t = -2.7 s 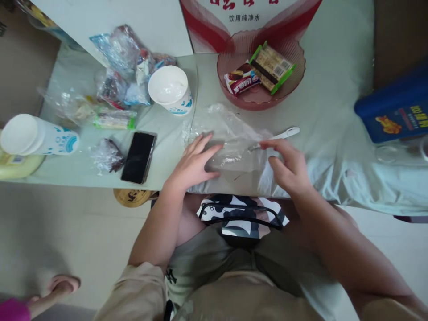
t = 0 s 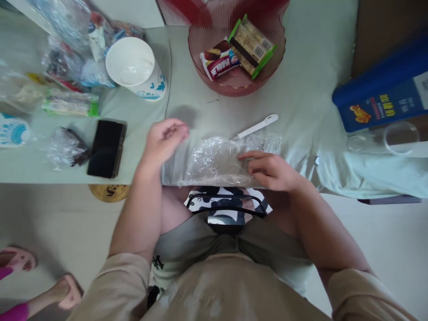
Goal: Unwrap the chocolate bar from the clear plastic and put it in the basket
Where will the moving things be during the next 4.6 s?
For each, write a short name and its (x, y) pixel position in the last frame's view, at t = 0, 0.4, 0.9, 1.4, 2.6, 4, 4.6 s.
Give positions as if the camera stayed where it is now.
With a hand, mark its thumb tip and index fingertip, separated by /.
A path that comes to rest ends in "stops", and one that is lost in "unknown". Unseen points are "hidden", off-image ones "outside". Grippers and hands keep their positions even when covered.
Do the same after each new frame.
clear plastic sheet: (224, 160) (222, 163) (218, 160) (219, 153) (226, 150) (229, 177) (253, 121)
left hand: (191, 134)/(190, 137) (219, 144)/(210, 145) (215, 135)/(202, 137) (212, 132)/(206, 123) (197, 140)/(192, 145) (222, 152)/(225, 146) (238, 145)/(240, 143)
right hand: (255, 173)/(256, 181) (252, 174)/(253, 181) (251, 172)/(252, 179) (252, 170)/(253, 177) (260, 146)/(262, 134) (234, 177)/(235, 153) (252, 141)/(252, 146)

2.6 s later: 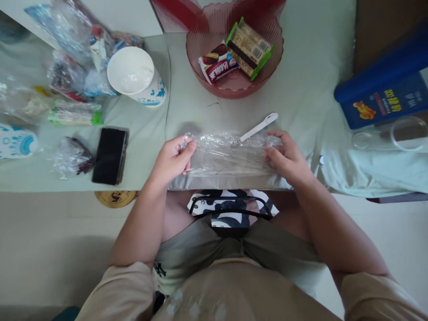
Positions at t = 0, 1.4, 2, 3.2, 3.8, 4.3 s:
clear plastic sheet: (229, 152) (232, 179) (254, 123) (235, 155) (235, 154) (235, 144)
left hand: (199, 144)/(194, 149) (224, 155)/(227, 149) (240, 148)/(242, 145) (220, 141)/(213, 113) (221, 132)/(211, 113) (224, 140)/(228, 134)
right hand: (263, 148)/(265, 135) (238, 180)/(237, 156) (254, 143)/(255, 147) (255, 146)/(262, 125) (255, 146)/(258, 146) (271, 132)/(273, 139)

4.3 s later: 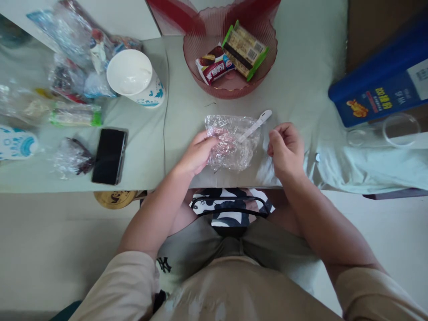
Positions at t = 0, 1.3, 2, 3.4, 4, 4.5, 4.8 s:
clear plastic sheet: (231, 143) (235, 136) (236, 142) (228, 122) (234, 131) (239, 142) (239, 146)
left hand: (221, 139)/(225, 133) (218, 134)/(224, 128) (222, 138)/(231, 132) (212, 129)/(218, 117) (216, 133)/(223, 124) (224, 141)/(232, 134) (220, 138)/(229, 133)
right hand: (266, 130)/(269, 137) (260, 135)/(256, 139) (257, 143)/(270, 145) (245, 143)/(250, 141) (256, 130)/(256, 146) (257, 131)/(258, 137) (259, 129)/(265, 138)

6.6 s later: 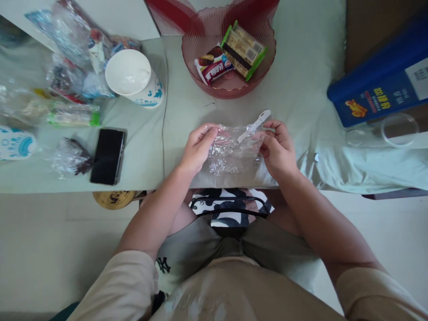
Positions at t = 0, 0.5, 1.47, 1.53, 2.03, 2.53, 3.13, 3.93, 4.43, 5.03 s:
clear plastic sheet: (234, 150) (229, 146) (233, 152) (234, 154) (233, 149) (230, 144) (225, 137) (227, 137) (228, 148) (236, 139)
left hand: (221, 126)/(221, 132) (213, 120)/(213, 130) (222, 126)/(221, 135) (224, 128)/(222, 137) (218, 125)/(218, 133) (206, 118)/(209, 125) (198, 112)/(203, 122) (197, 110)/(203, 120) (202, 115)/(210, 125) (230, 140)/(225, 144)
right hand: (256, 135)/(265, 127) (249, 143)/(258, 131) (257, 131)/(265, 131) (258, 130)/(266, 131) (266, 126)/(267, 131) (271, 132)/(265, 131) (248, 142)/(253, 150) (253, 138)/(251, 150) (242, 149)/(249, 130) (242, 146)/(243, 145)

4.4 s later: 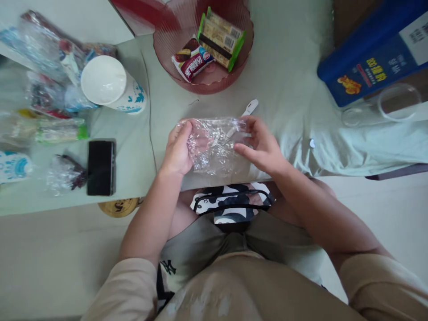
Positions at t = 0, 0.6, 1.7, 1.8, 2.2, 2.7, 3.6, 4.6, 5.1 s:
clear plastic sheet: (215, 145) (223, 136) (224, 145) (223, 144) (228, 142) (214, 146) hidden hidden hidden
chocolate bar in clear plastic: (68, 174) (68, 174) (68, 174) (68, 174) (68, 174) (68, 174) hidden (52, 177) (135, 151)
left hand: (182, 115)/(196, 124) (216, 138)/(212, 142) (212, 135)/(210, 120) (209, 133)/(206, 116) (228, 152)/(228, 130) (208, 145)/(206, 147) unknown
right hand: (229, 145)/(235, 124) (228, 142)/(231, 140) (230, 153)/(233, 146) (229, 157)/(234, 156) (230, 152)/(225, 157) (229, 154)/(228, 153) (215, 157)/(218, 162) (208, 166)/(211, 169) (206, 154)/(206, 137)

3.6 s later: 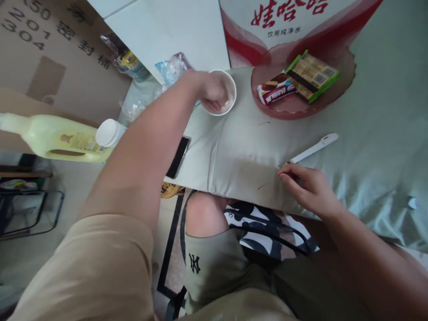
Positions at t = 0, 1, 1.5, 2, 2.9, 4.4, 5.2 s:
white craft knife: (310, 152) (310, 152) (310, 152) (308, 153) (304, 155) (320, 143) (320, 146)
chocolate bar in clear plastic: hidden (149, 151) (209, 148) (309, 144) (250, 119) (276, 156) (264, 152)
right hand: (279, 174)/(277, 180) (268, 181)/(268, 184) (272, 168)/(273, 153) unknown

